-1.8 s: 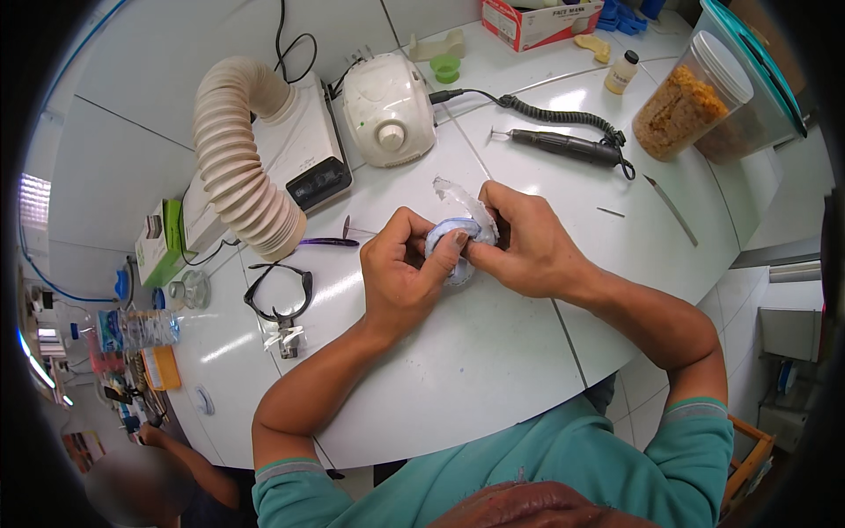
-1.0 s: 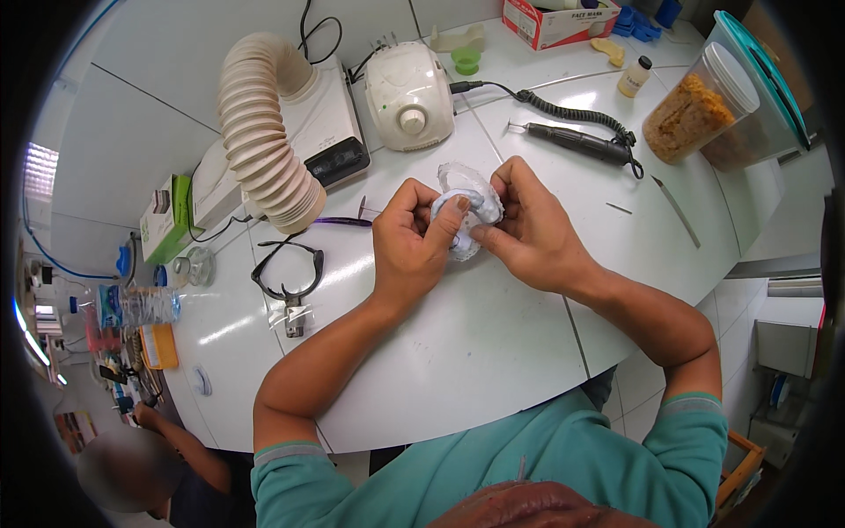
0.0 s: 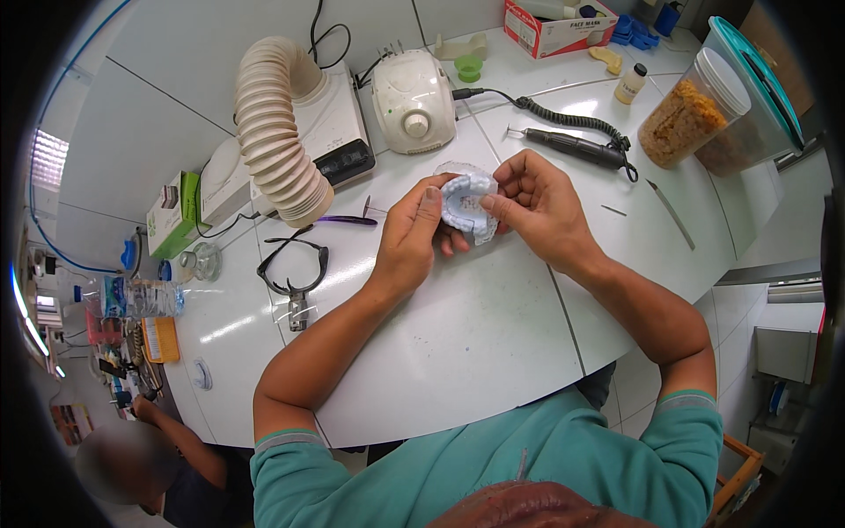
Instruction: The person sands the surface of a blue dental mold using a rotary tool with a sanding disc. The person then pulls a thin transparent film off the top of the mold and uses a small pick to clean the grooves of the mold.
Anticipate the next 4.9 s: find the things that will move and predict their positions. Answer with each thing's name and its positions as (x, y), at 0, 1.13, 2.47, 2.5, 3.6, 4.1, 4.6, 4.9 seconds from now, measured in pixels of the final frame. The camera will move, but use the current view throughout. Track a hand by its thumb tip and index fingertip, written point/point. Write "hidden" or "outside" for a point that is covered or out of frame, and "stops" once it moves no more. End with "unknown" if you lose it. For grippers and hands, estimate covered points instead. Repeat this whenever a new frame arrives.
blue dental mold: (467, 207) (472, 208) (500, 219) (499, 218) (495, 209) (491, 205) (487, 212) (489, 221)
clear molded plastic film: (470, 194) (476, 193) (496, 201) (495, 200) (495, 193) (491, 190) (486, 198) (490, 203)
left hand: (436, 185)/(465, 180) (461, 228)/(470, 180) (482, 249)/(492, 191) (482, 249)/(492, 191) (485, 237)/(483, 183) (479, 228)/(482, 179) (478, 232)/(476, 182) (481, 239)/(483, 187)
right hand: (485, 199)/(495, 182) (502, 232)/(486, 210) (506, 244)/(503, 213) (506, 242)/(503, 212) (526, 205)/(519, 205) (519, 199)/(512, 196) (507, 200)/(504, 205) (500, 216)/(492, 222)

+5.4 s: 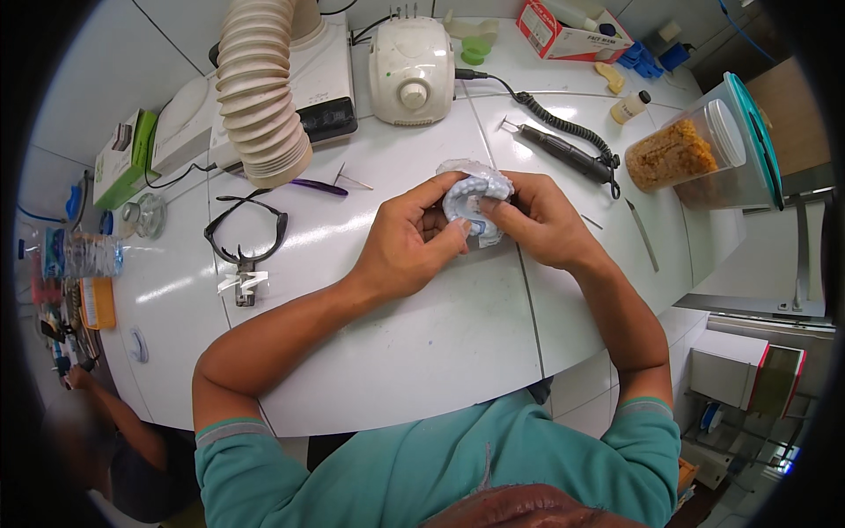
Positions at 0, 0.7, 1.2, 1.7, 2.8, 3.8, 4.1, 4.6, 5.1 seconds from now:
blue dental mold: (473, 207) (466, 206) (470, 207) (464, 210) (455, 187) (447, 192) (448, 190) (449, 219) (443, 215)
clear molded plastic film: (478, 193) (476, 204) (470, 216) (468, 216) (458, 181) (464, 196) (467, 196) (461, 211) (454, 205)
left hand: (464, 226)/(474, 180) (441, 186)/(472, 210) (448, 195)/(455, 182) (453, 216)/(456, 192) (445, 216)/(425, 144) (463, 230)/(445, 157) (456, 229)/(439, 155) (449, 265)/(426, 166) (431, 254)/(421, 161)
right hand: (485, 205)/(473, 206) (488, 218)/(487, 190) (485, 203)/(478, 205) (482, 212)/(475, 212) (478, 221)/(475, 201) (461, 230)/(468, 201) (461, 233)/(470, 202) (458, 250)/(480, 223) (475, 236)/(482, 215)

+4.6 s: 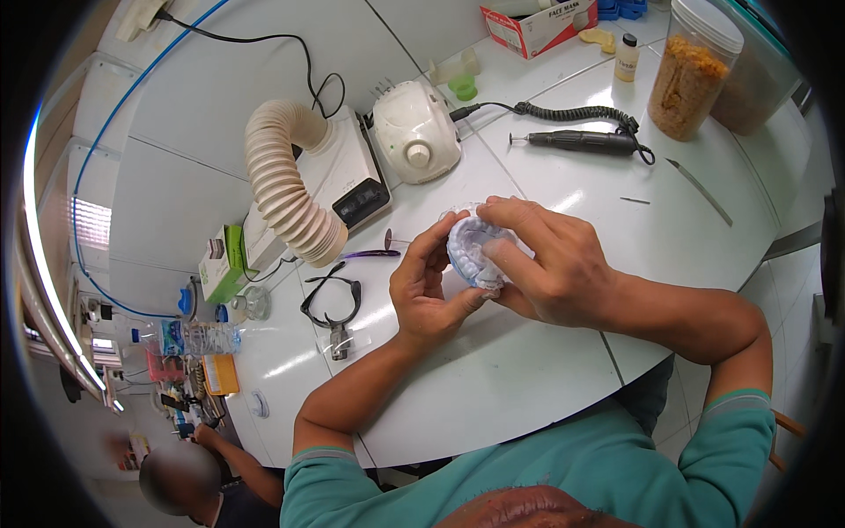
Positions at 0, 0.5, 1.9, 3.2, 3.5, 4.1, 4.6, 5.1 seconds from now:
blue dental mold: (477, 252) (473, 249) (491, 264) (485, 245) (488, 248) (489, 249) (493, 245) (487, 235)
clear molded plastic film: (486, 242) (480, 238) (496, 249) (490, 228) (494, 230) (487, 229) (492, 227) (485, 218)
left hand: (492, 293)/(446, 212) (481, 286)/(441, 209) (498, 308)/(479, 244) (479, 269)/(466, 241) (485, 272)/(477, 245) (474, 237)/(484, 215) (472, 233)/(492, 219) (462, 210)/(492, 229)
right hand: (495, 277)/(499, 248) (504, 260)/(501, 239) (526, 252)/(509, 230) (511, 252)/(506, 214) (514, 252)/(511, 223) (504, 241)/(509, 217) (507, 234)/(510, 208) (502, 220)/(505, 199)

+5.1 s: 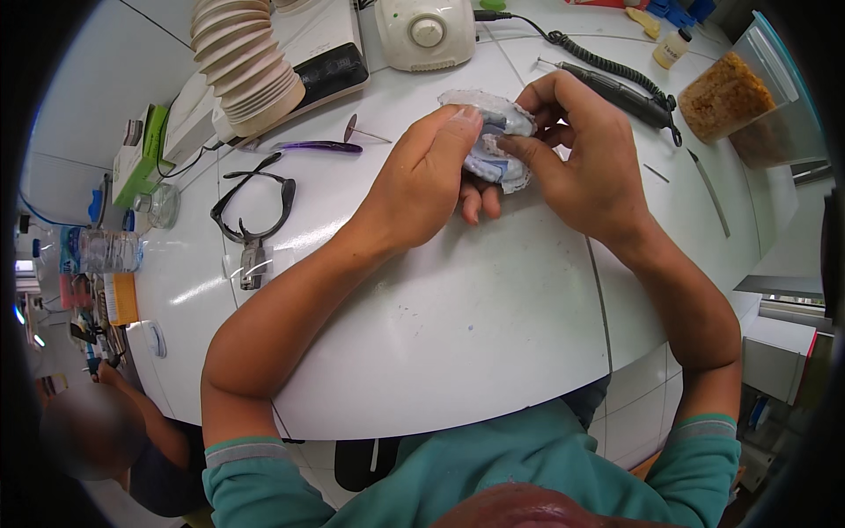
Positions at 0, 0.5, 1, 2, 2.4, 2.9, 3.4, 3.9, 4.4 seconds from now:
blue dental mold: (492, 150) (489, 143) (488, 142) (490, 146) (490, 144) (491, 142) (464, 116) (474, 125) (489, 143)
clear molded plastic film: (495, 128) (495, 126) (497, 123) (505, 129) (509, 126) (512, 126) (538, 71) (543, 79) (530, 76)
left hand: (475, 106)/(498, 147) (473, 105)/(499, 143) (471, 96)/(499, 139) (479, 100)/(504, 145) (480, 96)/(501, 144) (484, 94)/(506, 142) (443, 84)/(478, 98) (450, 92)/(494, 103) (468, 101)/(510, 117)
right hand: (514, 139)/(529, 114) (512, 135)/(527, 113) (514, 138)/(528, 119) (515, 137)/(530, 134) (518, 135)/(532, 133) (523, 136)/(535, 136) (579, 72)/(564, 78) (581, 78)/(592, 50) (519, 139)/(521, 107)

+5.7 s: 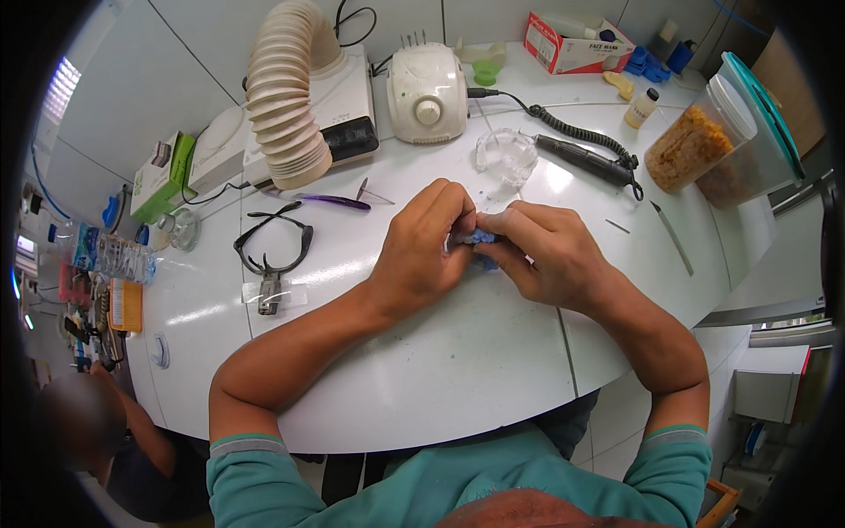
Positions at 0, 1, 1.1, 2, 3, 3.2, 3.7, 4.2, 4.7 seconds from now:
blue dental mold: (478, 243) (481, 253) (481, 254) (482, 249) (483, 197) (483, 197) (483, 194) (480, 203) (514, 178)
left hand: (464, 237)/(459, 222) (466, 252)/(463, 229) (466, 252)/(463, 230) (467, 252)/(462, 228) (452, 191)/(470, 172) (452, 191)/(470, 172) (452, 191)/(468, 168) (451, 187)/(484, 177) (456, 193)/(473, 182)
right hand: (489, 250)/(486, 231) (496, 257)/(497, 245) (497, 256)/(497, 245) (494, 254)/(491, 242) (502, 216)/(508, 189) (504, 215)/(510, 192) (506, 212)/(514, 195) (491, 235)/(519, 207) (507, 214)/(515, 176)

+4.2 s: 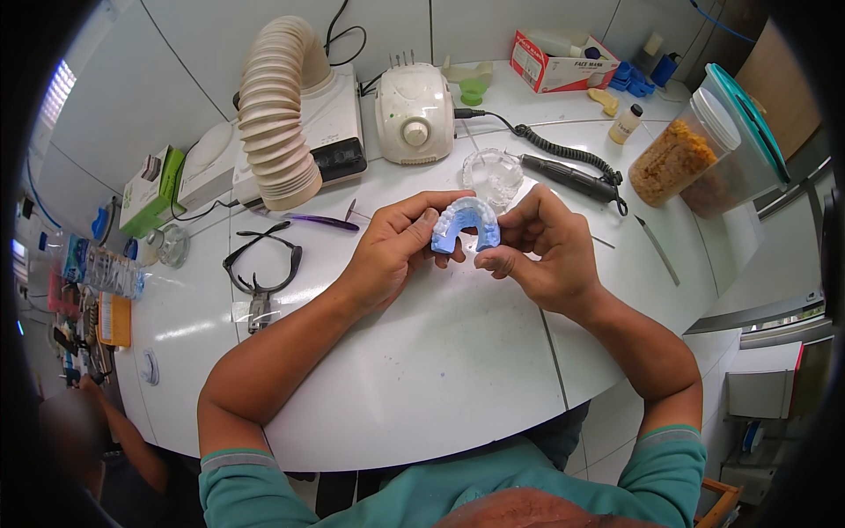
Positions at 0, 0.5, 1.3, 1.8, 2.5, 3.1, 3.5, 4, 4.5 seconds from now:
blue dental mold: (466, 223) (500, 198) (456, 227) (458, 223) (460, 219) (479, 232) (480, 236) (479, 238) (485, 250)
left hand: (438, 208)/(470, 197) (443, 214)/(459, 202) (453, 204)/(452, 201) (455, 210)/(450, 192) (452, 210)/(443, 188) (462, 233)/(470, 202) (464, 236)/(473, 206) (472, 240)/(473, 209) (470, 248)/(475, 219)
right hand: (477, 255)/(505, 226) (494, 234)/(501, 196) (497, 223)/(477, 202) (493, 228)/(473, 203) (486, 232)/(478, 210) (494, 222)/(490, 217) (494, 228)/(491, 222) (491, 228)/(490, 216) (490, 237)/(490, 229)

